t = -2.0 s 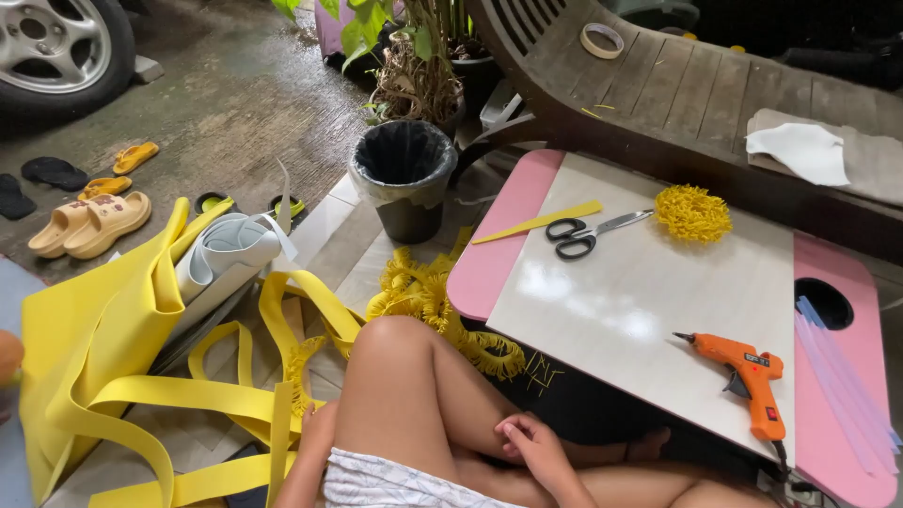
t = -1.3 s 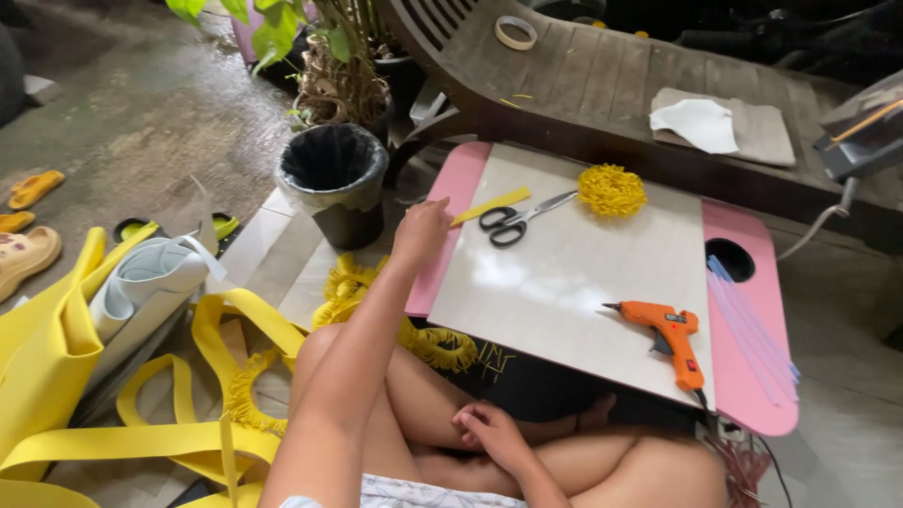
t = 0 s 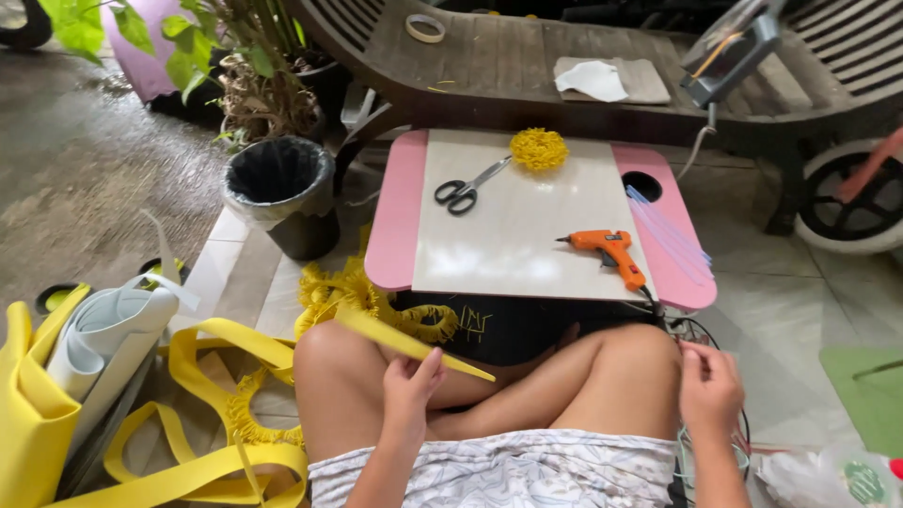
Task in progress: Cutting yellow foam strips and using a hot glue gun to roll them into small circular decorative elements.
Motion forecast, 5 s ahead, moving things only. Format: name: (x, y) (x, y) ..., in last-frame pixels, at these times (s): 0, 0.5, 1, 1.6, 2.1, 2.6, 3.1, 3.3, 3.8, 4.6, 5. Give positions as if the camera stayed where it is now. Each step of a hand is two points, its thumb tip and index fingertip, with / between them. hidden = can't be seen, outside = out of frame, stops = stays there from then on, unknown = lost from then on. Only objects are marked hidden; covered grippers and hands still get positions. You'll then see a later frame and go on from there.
tapered yellow foam strip: (409, 346) (406, 382) (407, 387) (411, 365) (386, 291) (409, 271) (430, 268) (428, 262) (462, 276) (470, 294) (468, 294)
black-handled scissors: (470, 186) (470, 186) (470, 186) (470, 186) (466, 182) (465, 244) (517, 293) (539, 321) (556, 308) (530, 298) (525, 297)
left hand: (433, 356)/(429, 350) (428, 388)/(428, 381) (428, 392)/(429, 384) (435, 367)/(438, 356) (405, 289)/(414, 285) (428, 268)/(425, 261) (453, 264)/(454, 258) (460, 256)/(459, 251) (481, 280)/(477, 268) (448, 260)/(449, 257) (474, 295)/(477, 290)

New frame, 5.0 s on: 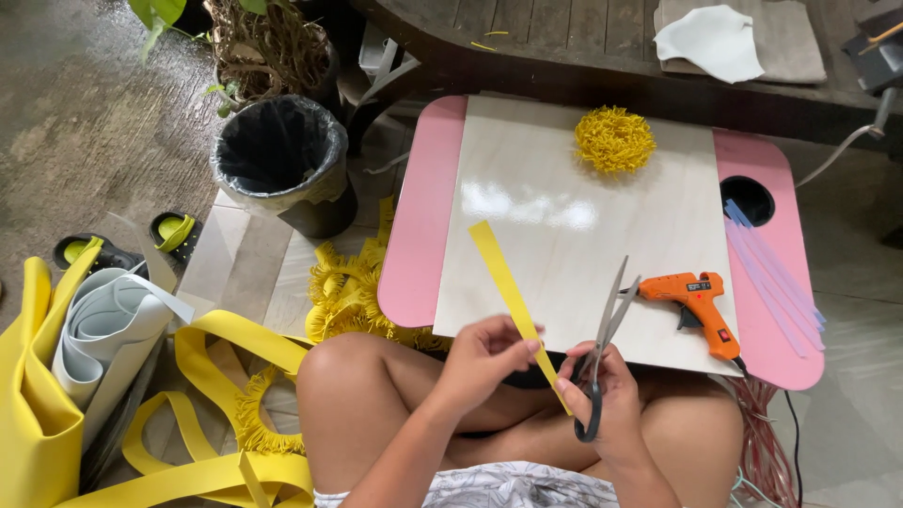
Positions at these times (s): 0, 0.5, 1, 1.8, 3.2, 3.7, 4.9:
tapered yellow foam strip: (519, 310) (408, 293) (421, 293) (472, 271) (487, 286) (487, 290) (514, 311)
black-handled scissors: (597, 353) (536, 271) (520, 275) (510, 275) stops
left hand: (529, 343)/(533, 331) (446, 304)/(440, 291) (452, 307)/(450, 292) (493, 316)/(494, 302) (521, 344)/(514, 340) (521, 351)/(517, 354) (528, 371)/(527, 362)
right hand: (560, 385)/(571, 354) (532, 303)/(550, 273) (520, 304)/(535, 280) (521, 350)/(517, 341) (531, 352)/(537, 340) (534, 354)/(530, 344) (534, 358)/(535, 317)

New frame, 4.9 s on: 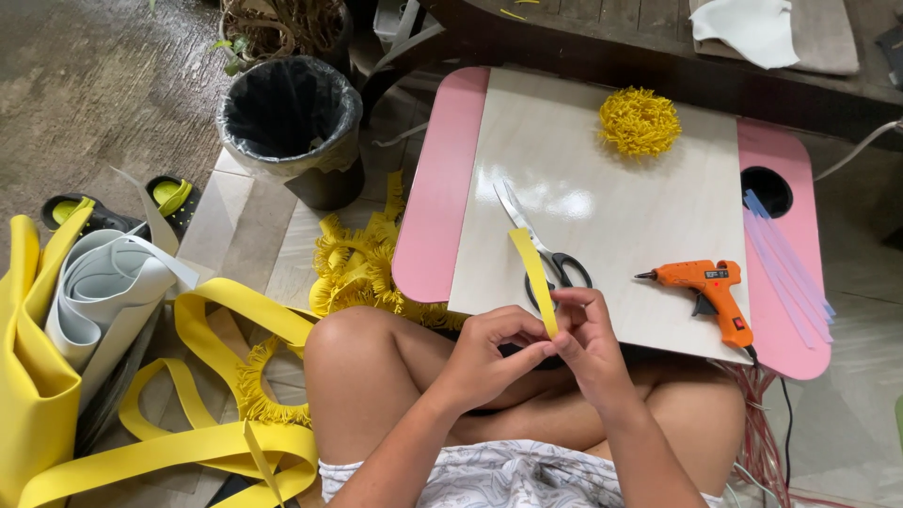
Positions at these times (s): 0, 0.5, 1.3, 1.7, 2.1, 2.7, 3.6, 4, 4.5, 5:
tapered yellow foam strip: (539, 285) (557, 285) (534, 338) (539, 348) (584, 366) (597, 364) (609, 361) (609, 361) (604, 364) (579, 362)
left hand: (553, 346)/(551, 337) (522, 351)/(532, 348) (525, 339)/(524, 338) (517, 333)/(518, 325) (534, 361)/(543, 343) (551, 356)/(548, 335) (560, 350)/(566, 347) (561, 353)/(578, 345) (540, 364)/(587, 340) (541, 358)/(572, 355)
right hand: (557, 334)/(556, 293) (529, 358)/(527, 346) (536, 343)/(537, 342) (548, 355)/(553, 356) (557, 368)/(560, 363) (565, 364)/(572, 359) (574, 358)/(582, 355) (577, 354)/(588, 354) (565, 357)/(581, 356) (553, 350)/(571, 353)

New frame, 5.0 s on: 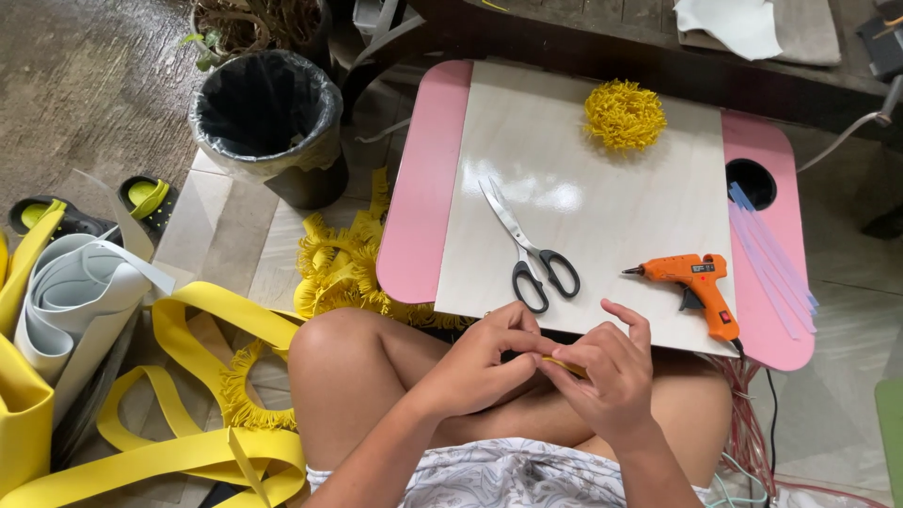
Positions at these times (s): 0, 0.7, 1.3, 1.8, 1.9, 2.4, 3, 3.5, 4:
tapered yellow foam strip: (567, 364) (534, 387) (562, 359) (546, 397) (554, 405) (584, 352) (560, 371) (589, 356) (564, 384)
left hand: (529, 361)/(560, 358) (508, 395)/(546, 320) (538, 354)/(538, 279) (531, 404)/(549, 338) (524, 413)/(545, 351) (557, 342)/(546, 279) (547, 364)/(543, 308) (558, 347)/(554, 289) (553, 380)/(564, 325)
right hand: (541, 352)/(559, 355) (506, 389)/(521, 384) (539, 345)/(550, 349) (537, 403)/(531, 393) (535, 409)/(530, 404) (562, 339)/(569, 340) (564, 367)/(550, 355) (566, 348)/(574, 348) (569, 383)/(558, 373)

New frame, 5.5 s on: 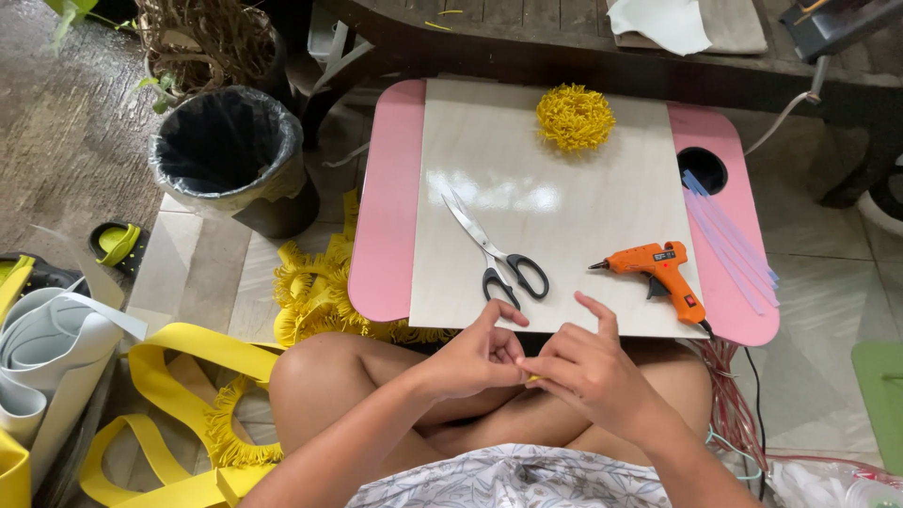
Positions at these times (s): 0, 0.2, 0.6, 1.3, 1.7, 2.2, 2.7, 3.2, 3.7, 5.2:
tapered yellow foam strip: (533, 378) (524, 408) (537, 366) (537, 365) (542, 368) (546, 373) (546, 369) (546, 370) (542, 363) (526, 304)
orange hot glue gun: (659, 265) (659, 265) (659, 265) (659, 265) (659, 265) (659, 265) (659, 265) (659, 265) (659, 265) (598, 344)
left hand: (523, 372)/(524, 323) (512, 403)/(525, 359) (524, 358)/(520, 317) (517, 362)/(517, 312) (529, 366)/(523, 315) (532, 374)/(535, 350) (531, 377)/(535, 366) (528, 374)/(531, 361) (521, 366)/(521, 351) (486, 327)/(485, 309)
right hand: (532, 374)/(525, 370) (524, 406)/(526, 402) (532, 357)/(530, 353) (528, 363)/(530, 357) (532, 366)/(532, 358) (542, 369)/(536, 366) (558, 365)/(557, 371) (575, 369)/(564, 381) (564, 376)/(561, 363) (585, 363)/(596, 333)

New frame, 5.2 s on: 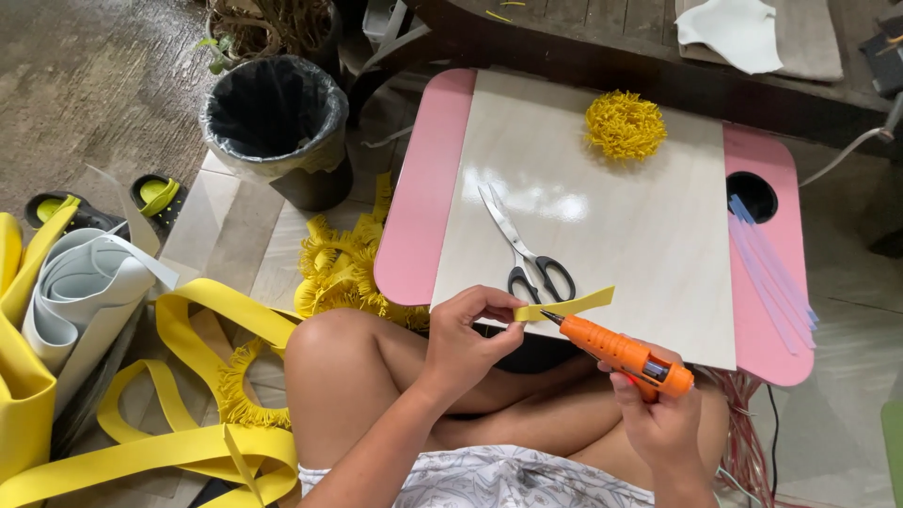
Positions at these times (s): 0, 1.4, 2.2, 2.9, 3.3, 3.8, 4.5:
tapered yellow foam strip: (562, 308) (575, 312) (556, 307) (546, 309) (531, 285) (540, 286) (626, 379)
orange hot glue gun: (631, 358) (640, 347) (637, 355) (626, 363) (731, 326) (698, 308) (694, 299)
left hand: (518, 326)/(519, 306) (520, 332)/(519, 311) (519, 333)/(519, 313) (519, 338)/(519, 318) (487, 308)/(481, 290) (486, 313)/(478, 295) (543, 374)/(539, 353)
right hand: (614, 376)/(629, 346) (634, 368)/(637, 342) (625, 374)/(638, 342) (614, 383)/(630, 345) (711, 349)/(761, 331) (695, 329)/(718, 341) (612, 386)/(624, 359)

